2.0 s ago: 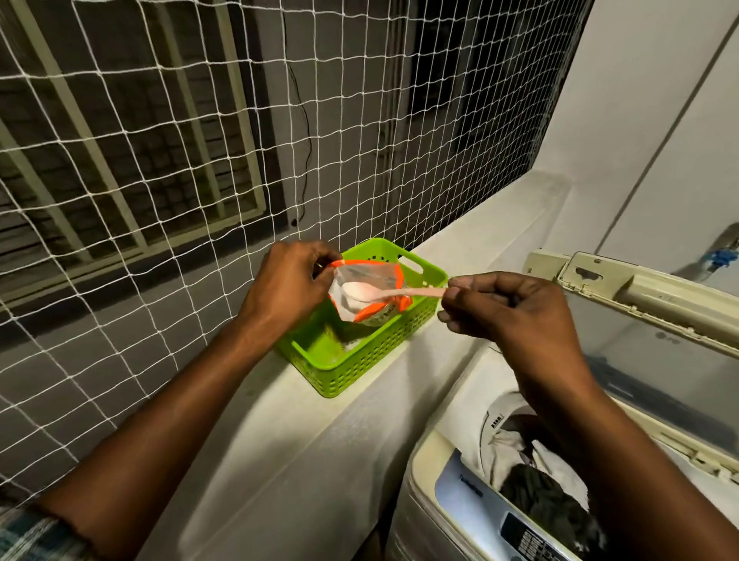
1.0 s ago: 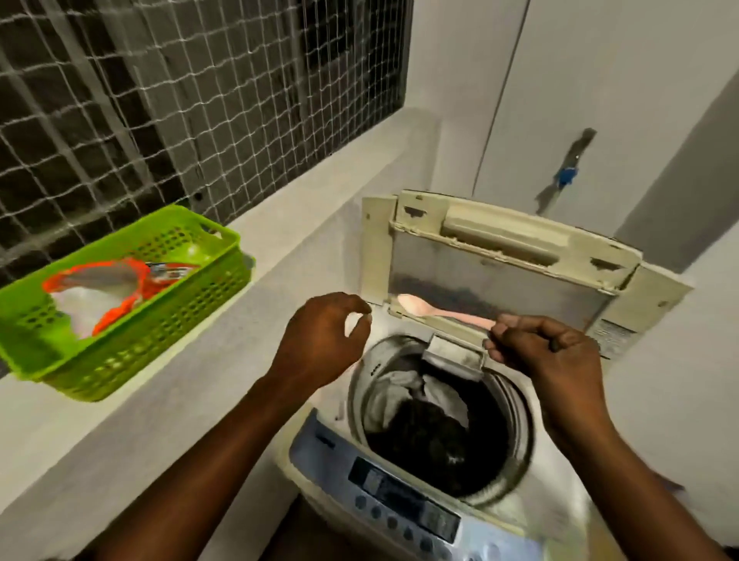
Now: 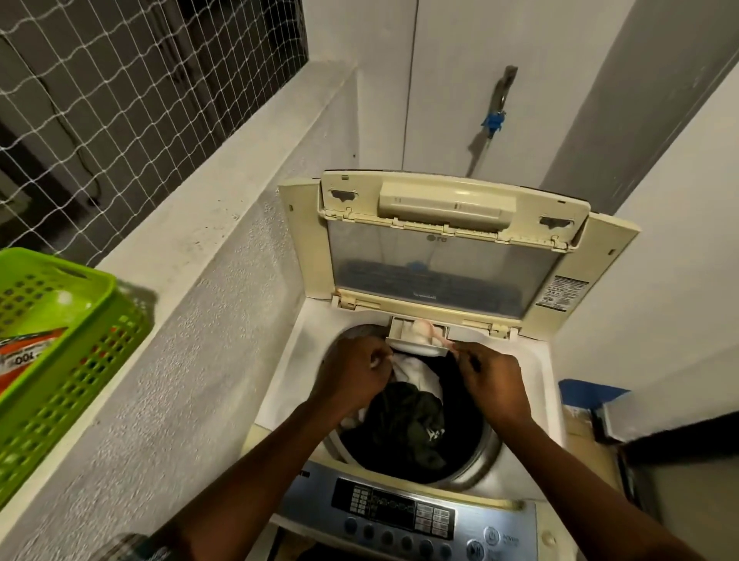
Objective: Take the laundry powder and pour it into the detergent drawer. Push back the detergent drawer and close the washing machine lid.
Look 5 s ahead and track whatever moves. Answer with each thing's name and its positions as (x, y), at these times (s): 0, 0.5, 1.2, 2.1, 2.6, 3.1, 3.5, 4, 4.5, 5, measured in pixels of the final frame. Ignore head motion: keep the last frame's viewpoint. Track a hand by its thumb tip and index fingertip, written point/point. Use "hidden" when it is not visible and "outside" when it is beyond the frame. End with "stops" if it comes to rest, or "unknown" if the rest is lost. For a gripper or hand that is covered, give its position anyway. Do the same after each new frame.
pink plastic spoon: (440, 339) (441, 339) (393, 319) outside hidden hidden hidden hidden hidden hidden
orange laundry powder packet: (21, 354) (21, 354) (21, 354) (21, 354) (10, 379) outside outside outside outside hidden
left hand: (392, 356)/(391, 353) (388, 356)/(389, 353) (283, 360)/(293, 360) outside outside outside outside (94, 361)/(115, 334) (326, 342)/(328, 339) (374, 350)/(376, 342)
right hand: (460, 353)/(454, 341) (458, 373)/(450, 359) (451, 339)/(448, 311) outside outside outside outside (162, 339)/(172, 324) (395, 331)/(389, 330) (441, 355)/(443, 347)

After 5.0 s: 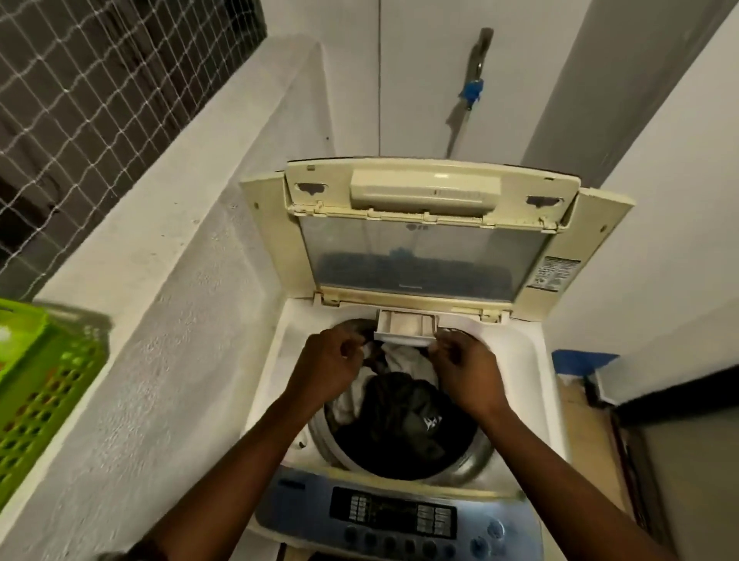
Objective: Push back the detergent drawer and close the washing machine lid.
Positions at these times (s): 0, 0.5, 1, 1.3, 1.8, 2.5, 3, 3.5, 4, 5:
folding washing machine lid: (424, 243) (424, 243) (424, 243) (424, 243) (424, 243) (424, 243) (424, 243) (418, 240) (417, 279) (402, 378)
left hand: (360, 351)/(363, 342) (381, 355)/(373, 329) (389, 358)/(393, 332) (385, 353)/(390, 324) (390, 349)/(393, 321) (381, 336)/(371, 317) (389, 248)/(386, 207) (415, 197)/(407, 152) (405, 284)/(397, 233) (406, 491)/(381, 478)
right hand: (432, 350)/(433, 340) (417, 345)/(426, 331) (411, 336)/(422, 329) (409, 331)/(411, 324) (407, 326)/(400, 324) (425, 338)/(423, 328) (443, 265)/(452, 228) (448, 211)/(468, 163) (456, 295)/(471, 250) (413, 497)/(421, 485)

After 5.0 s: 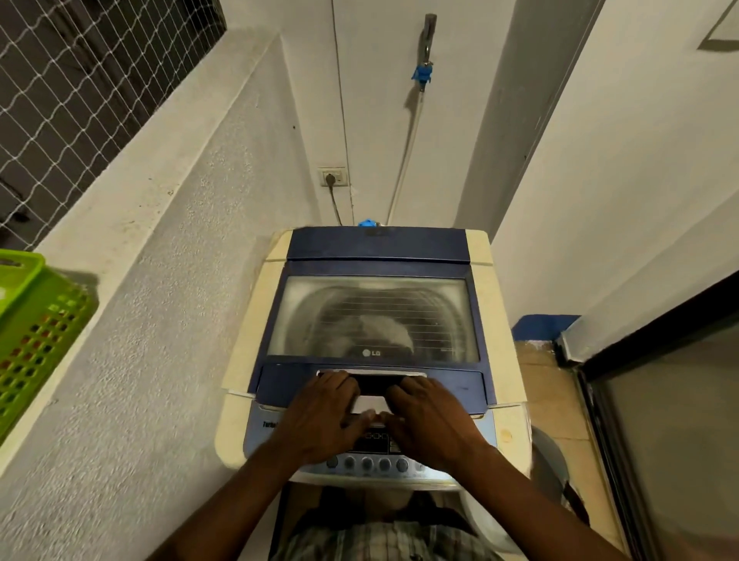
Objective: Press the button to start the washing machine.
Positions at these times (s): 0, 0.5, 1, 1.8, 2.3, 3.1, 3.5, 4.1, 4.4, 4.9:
left hand: (376, 411)/(355, 406) (363, 403)/(358, 405) (326, 480)/(322, 440) (357, 536)/(340, 472) (363, 532)/(345, 467) (358, 535)/(344, 470) (360, 529)/(346, 460) (354, 527)/(347, 458) (358, 530)/(344, 460) (357, 530)/(341, 463)
right hand: (383, 416)/(390, 409) (395, 418)/(389, 403) (447, 484)/(431, 443) (468, 507)/(461, 451) (477, 521)/(467, 445) (455, 556)/(468, 481) outside/(457, 488) (443, 548)/(453, 475) (445, 544)/(452, 471) (446, 531)/(447, 461)

